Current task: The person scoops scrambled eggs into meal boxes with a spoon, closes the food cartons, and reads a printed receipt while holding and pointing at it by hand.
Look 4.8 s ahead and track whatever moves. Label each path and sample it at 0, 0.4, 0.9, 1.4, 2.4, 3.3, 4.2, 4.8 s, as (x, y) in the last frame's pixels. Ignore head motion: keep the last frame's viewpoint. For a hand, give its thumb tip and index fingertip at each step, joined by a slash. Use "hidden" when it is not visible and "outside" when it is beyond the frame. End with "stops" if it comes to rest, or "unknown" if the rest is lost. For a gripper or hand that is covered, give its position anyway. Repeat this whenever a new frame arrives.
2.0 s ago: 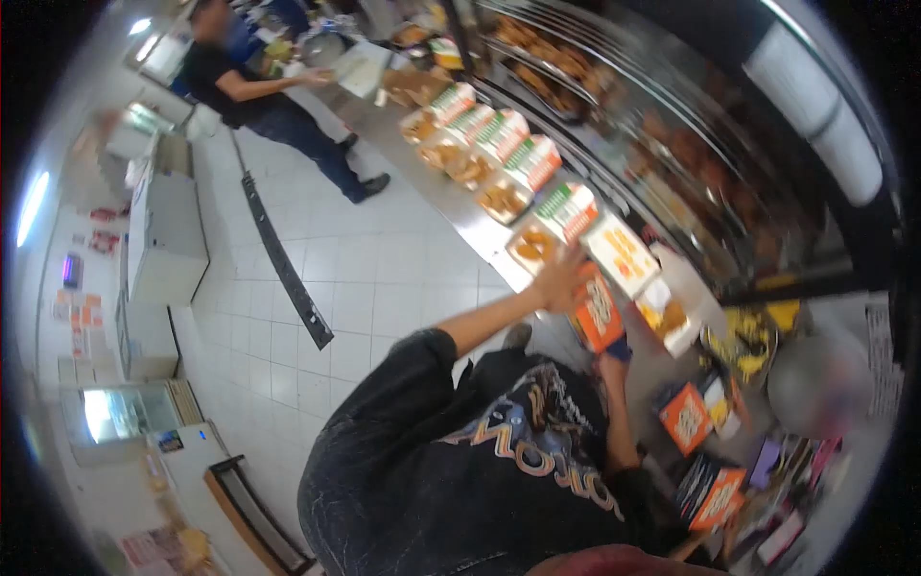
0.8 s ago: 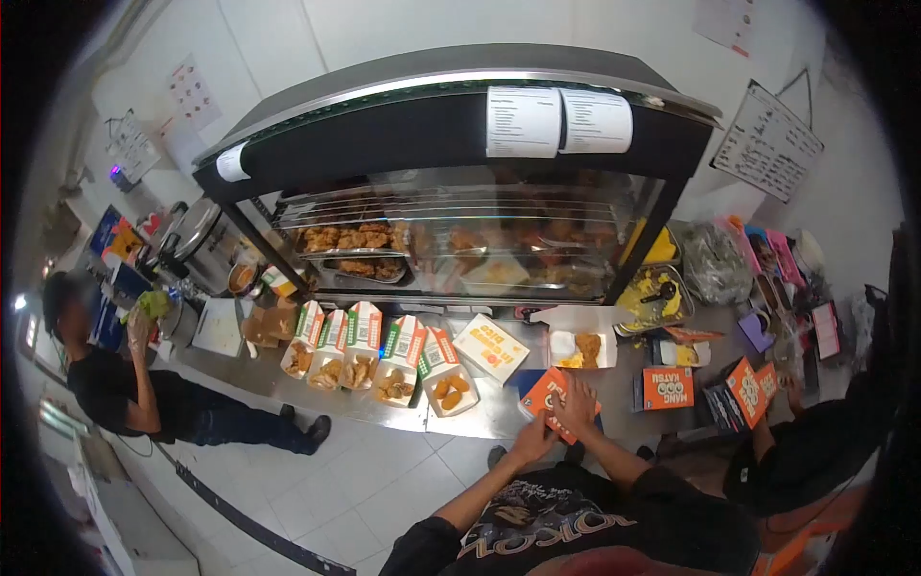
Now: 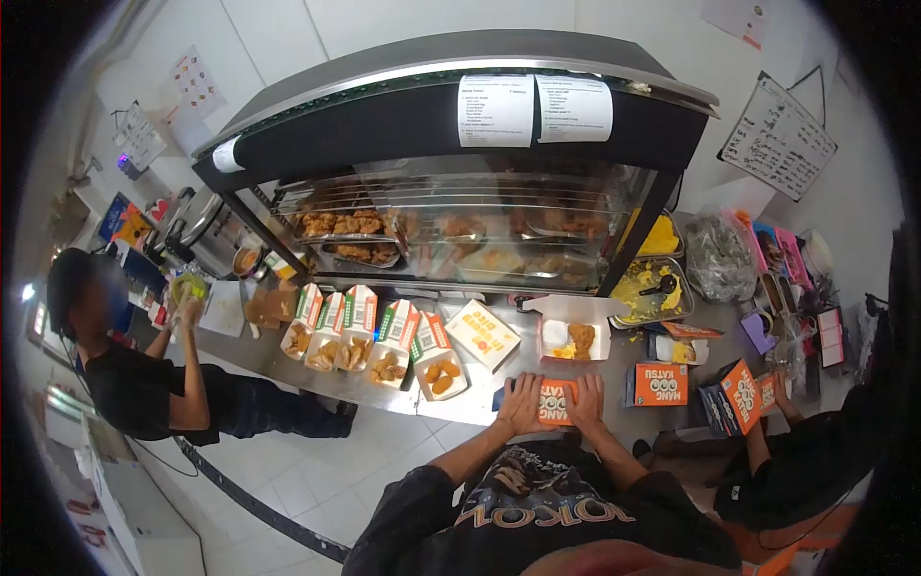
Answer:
orange Mang Katsu box: (554, 402) (552, 402) (551, 397) (552, 385) (555, 389) (610, 387) stops
left hand: (559, 430)/(540, 377) (537, 405)/(517, 383) (527, 401)/(516, 403) (518, 391)/(513, 388) (559, 407)/(544, 364) (586, 395)/(590, 367) (542, 395)/(538, 395) (463, 393)/(452, 385)
right hand: (568, 387)/(577, 383) (585, 391)/(596, 391) (578, 396)/(581, 389) (581, 386)/(582, 380) (566, 373)/(569, 365) (620, 411)/(629, 373) (585, 359)/(586, 352) (487, 359)/(483, 320)

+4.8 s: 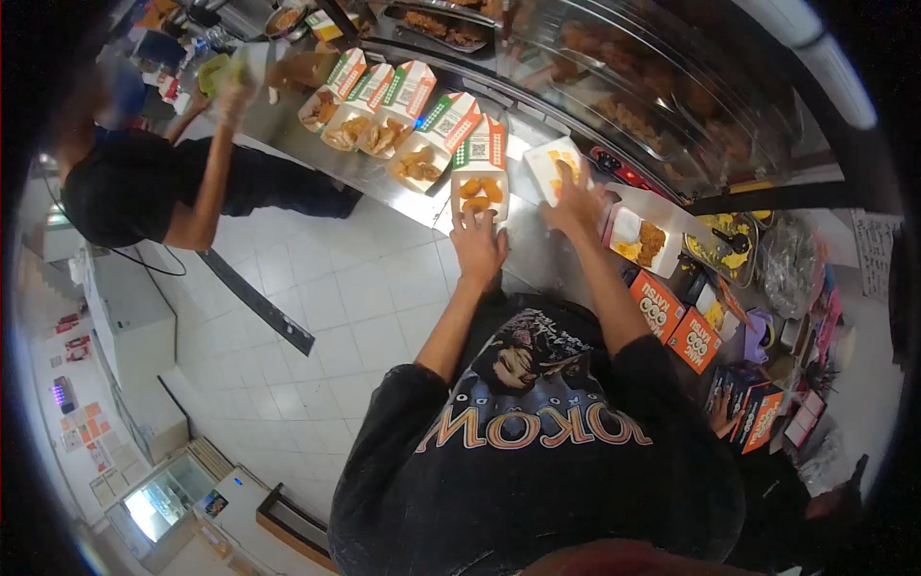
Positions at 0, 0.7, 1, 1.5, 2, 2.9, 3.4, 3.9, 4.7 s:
white box with yellow lettering: (557, 170) (568, 184) stops
printed receipt: hidden hidden hidden (479, 193) (453, 199) (451, 210) (450, 212) (454, 212) (458, 210)
left hand: (501, 232)/(492, 217) (476, 233)/(469, 209) (484, 215)/(480, 197) (466, 183)/(490, 187) (416, 161)/(465, 177) (407, 163)/(457, 157) (402, 166)/(455, 162) (406, 163)/(458, 158) (410, 162)/(457, 151)
right hand: (543, 204)/(559, 160) (522, 173)/(524, 172) (542, 172)/(541, 166) (517, 236)/(515, 219) (472, 251)/(485, 233) (468, 259)/(494, 242) (467, 261)/(495, 244) (471, 260)/(500, 244) (476, 258)/(502, 242)

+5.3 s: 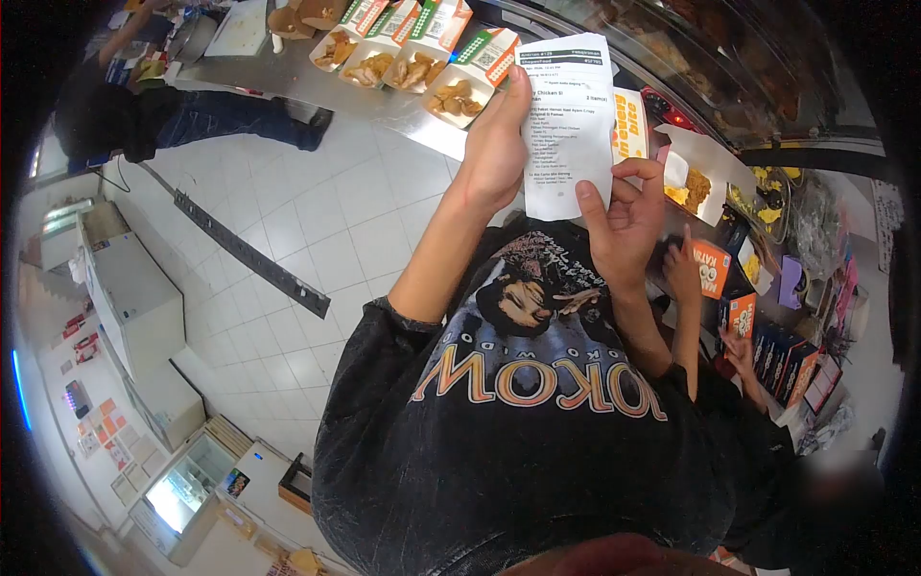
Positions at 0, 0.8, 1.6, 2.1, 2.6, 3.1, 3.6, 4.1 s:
printed receipt: (567, 127) (571, 127) (520, 169) (637, 145) (685, 181) (482, 181) hidden hidden
open meal box with rice and chicken: (692, 183) (692, 183) (692, 183) (692, 183) (692, 183) (692, 183) (667, 161) (665, 157)
left hand: (514, 65)/(560, 67) (540, 73)/(595, 84) (524, 142)/(535, 152) (650, 163)/(641, 162) (695, 199)/(681, 187) (497, 179)/(484, 168) (698, 3)/(713, 4) outside
right hand: (583, 185)/(615, 168) (583, 183)/(616, 165) (622, 222)/(629, 210) (692, 212)/(693, 212) (769, 197)/(763, 205) (668, 143)/(640, 132) (707, 166)/(715, 181) (704, 180)/(704, 185)

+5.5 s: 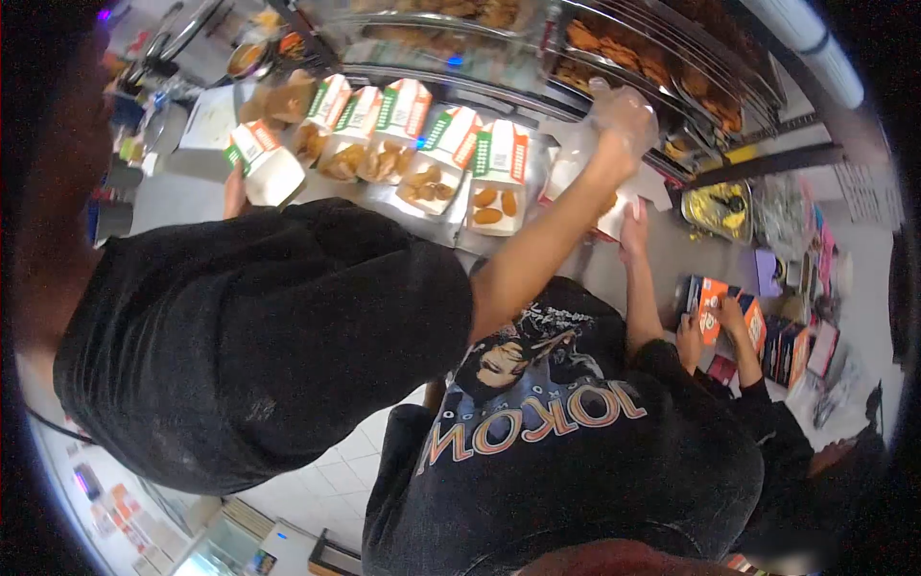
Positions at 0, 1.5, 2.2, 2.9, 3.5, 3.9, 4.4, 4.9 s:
white box with yellow lettering: (600, 183) (600, 183) (600, 183) (600, 183) (609, 192) (620, 201) (618, 216) (630, 219)
printed receipt: hidden hidden hidden hidden (517, 277) (628, 302) (600, 271) (600, 262)
open meal box with rice and chicken: (604, 194) (599, 204) (596, 203) (660, 240) (670, 246) stops
left hand: (647, 191)/(643, 183) (620, 229)/(614, 230) (673, 244)/(666, 239) (465, 311)/(464, 316) (521, 293)/(517, 294) (623, 277)/(655, 276) (575, 229)/(628, 218) (577, 222)/(632, 213)
right hand: (628, 202)/(632, 194) (639, 211)/(644, 203) (642, 215)/(639, 210) (691, 254)/(687, 251) (587, 215)/(603, 184) (577, 215)/(595, 186) (536, 225)/(546, 198) (576, 237)/(587, 218)

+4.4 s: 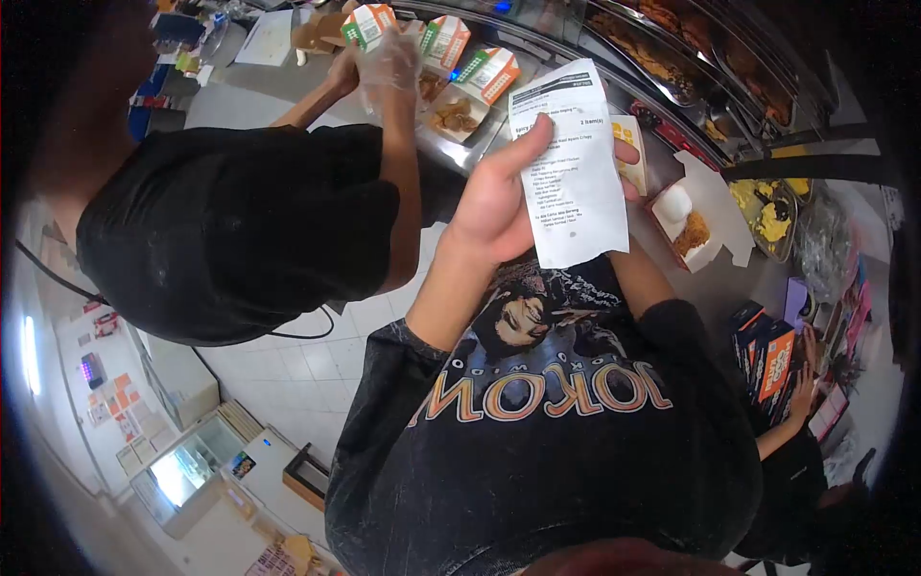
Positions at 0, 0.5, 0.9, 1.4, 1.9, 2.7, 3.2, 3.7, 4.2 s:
white box with yellow lettering: (625, 153) (636, 156) (645, 161) stops
printed receipt: (570, 163) (568, 150) (563, 149) (556, 150) (561, 146) (557, 156) (522, 180) (558, 215) (512, 204)
left hand: (540, 109)/(609, 116) (540, 100)/(611, 110) (535, 99)/(598, 95) (523, 97)/(599, 107) (528, 90)/(606, 99) (536, 114)/(593, 111) (529, 216)/(552, 209) (540, 240)/(552, 225) (513, 229)/(522, 208)
right hand: (549, 163)/(566, 140) (590, 184)/(606, 170) (639, 173)/(650, 167) (629, 196)/(630, 192) (664, 370)/(656, 366) (636, 276)/(624, 261) (602, 227)/(600, 197) (564, 52)/(517, 12) (352, 32)/(315, 34)

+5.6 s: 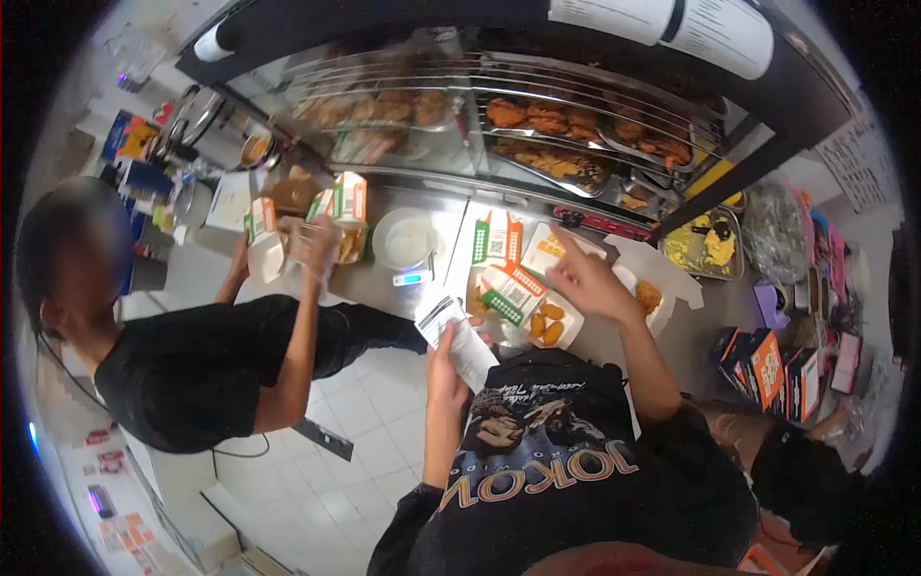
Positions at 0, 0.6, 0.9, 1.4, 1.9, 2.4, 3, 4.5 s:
printed receipt: (458, 343) (465, 340) (453, 345) (452, 343) (453, 336) (471, 336) (485, 337) (401, 226)
metal tray of fried chicken: (544, 118) (543, 121) (555, 134) (566, 148) stops
left hand: (450, 324)/(460, 309) (462, 324)/(478, 319) (448, 327)/(465, 318) (447, 325)/(462, 311) (451, 322)/(467, 314) (470, 320)/(489, 313) (456, 313)/(505, 312) (365, 195)/(403, 170)
right hand: (552, 275)/(553, 233) (516, 143)/(526, 130) (555, 179)/(560, 171) (609, 205)/(614, 185) (592, 278)/(599, 263) (581, 284)/(585, 272) (565, 302)/(564, 300) (421, 289)/(419, 256)

